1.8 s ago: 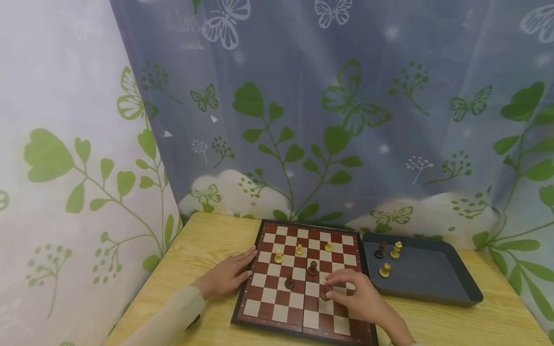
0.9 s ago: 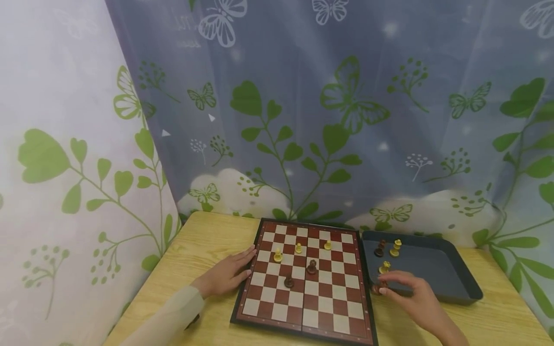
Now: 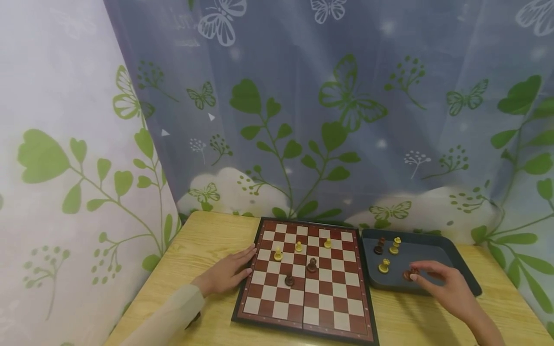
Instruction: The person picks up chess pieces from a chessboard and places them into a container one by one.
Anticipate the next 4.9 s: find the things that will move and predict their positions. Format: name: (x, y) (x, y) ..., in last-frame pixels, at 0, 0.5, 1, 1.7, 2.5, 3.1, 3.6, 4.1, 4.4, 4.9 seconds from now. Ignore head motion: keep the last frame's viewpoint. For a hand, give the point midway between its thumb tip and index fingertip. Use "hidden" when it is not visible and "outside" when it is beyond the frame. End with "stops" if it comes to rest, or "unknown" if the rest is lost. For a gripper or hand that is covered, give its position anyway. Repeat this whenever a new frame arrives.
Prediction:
tall dark brown chess piece: (409, 274) (413, 271) (413, 269) (407, 270) (421, 278) stops
right hand: (402, 265) (405, 263) (405, 261) (399, 262) (384, 261) (355, 253) (335, 239) (326, 234) stops

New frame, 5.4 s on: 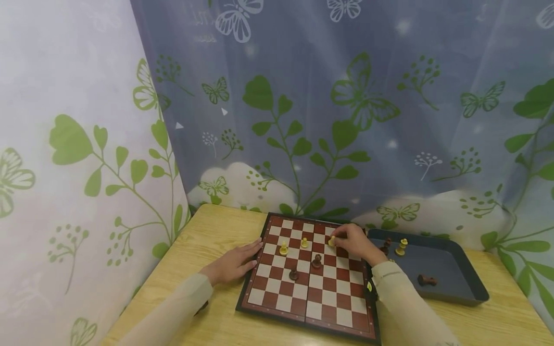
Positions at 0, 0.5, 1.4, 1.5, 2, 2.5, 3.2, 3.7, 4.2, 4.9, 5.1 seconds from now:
small yellow chess pawn: (332, 241) (335, 239) (374, 237) (380, 239) (410, 246) (412, 258) (407, 269) stops
right hand: (328, 236) (331, 234) (368, 234) (374, 235) (402, 240) (404, 252) (402, 261) (393, 251) (368, 250) (333, 251) (326, 251)

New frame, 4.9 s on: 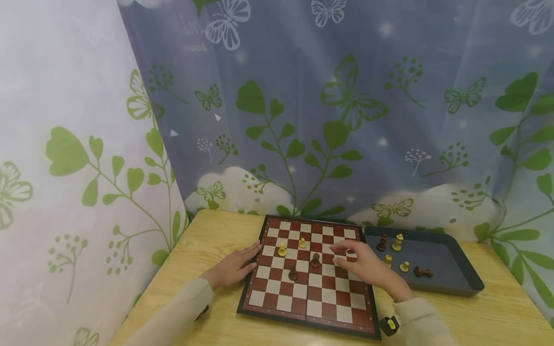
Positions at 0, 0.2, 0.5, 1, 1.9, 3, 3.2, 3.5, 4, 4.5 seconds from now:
dark brown chess piece: (315, 260) (315, 260) (315, 260) (315, 260) (315, 261) (317, 260) (322, 260) (328, 258) (339, 254) (355, 252)
right hand: (329, 250) (323, 250) (319, 249) (313, 253) (309, 254) (314, 255) (318, 254) (323, 251) (333, 246) (349, 244)

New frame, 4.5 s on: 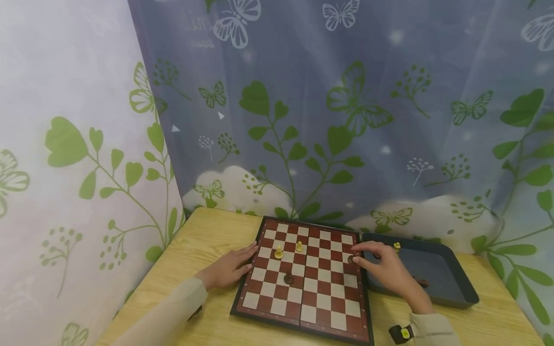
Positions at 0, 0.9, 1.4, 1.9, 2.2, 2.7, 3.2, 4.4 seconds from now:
dark brown chess piece: (353, 259) (410, 262) (416, 259) (412, 260) (409, 265) stops
right hand: (348, 250) (401, 251) (407, 249) (403, 250) (402, 253) (391, 243) (364, 242) (303, 241)

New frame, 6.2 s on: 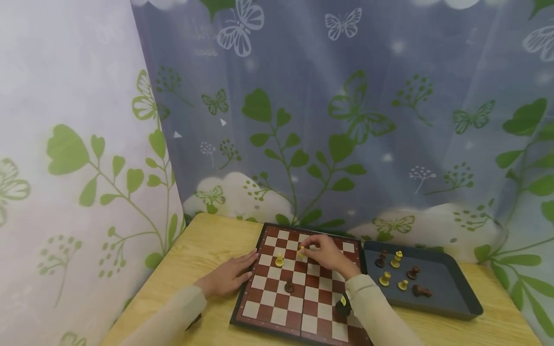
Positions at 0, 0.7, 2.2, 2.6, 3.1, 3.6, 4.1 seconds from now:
small yellow chess pawn: (301, 251) (307, 248) (352, 252) (369, 254) (388, 263) (405, 269) (421, 270)
right hand: (300, 246) (304, 243) (347, 245) (362, 248) (382, 255) (397, 261) (412, 262)

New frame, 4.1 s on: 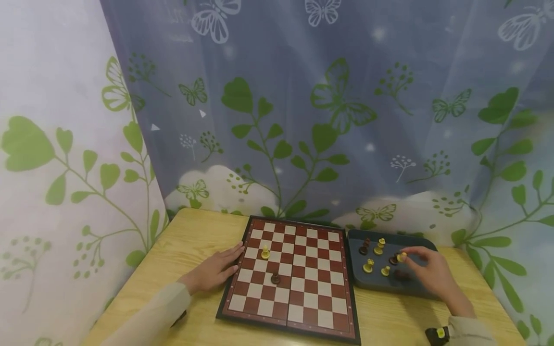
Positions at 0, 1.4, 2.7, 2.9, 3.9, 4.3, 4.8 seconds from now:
right hand: (394, 249) (398, 243) (338, 239) (322, 242) (272, 267) (271, 267) (271, 262)

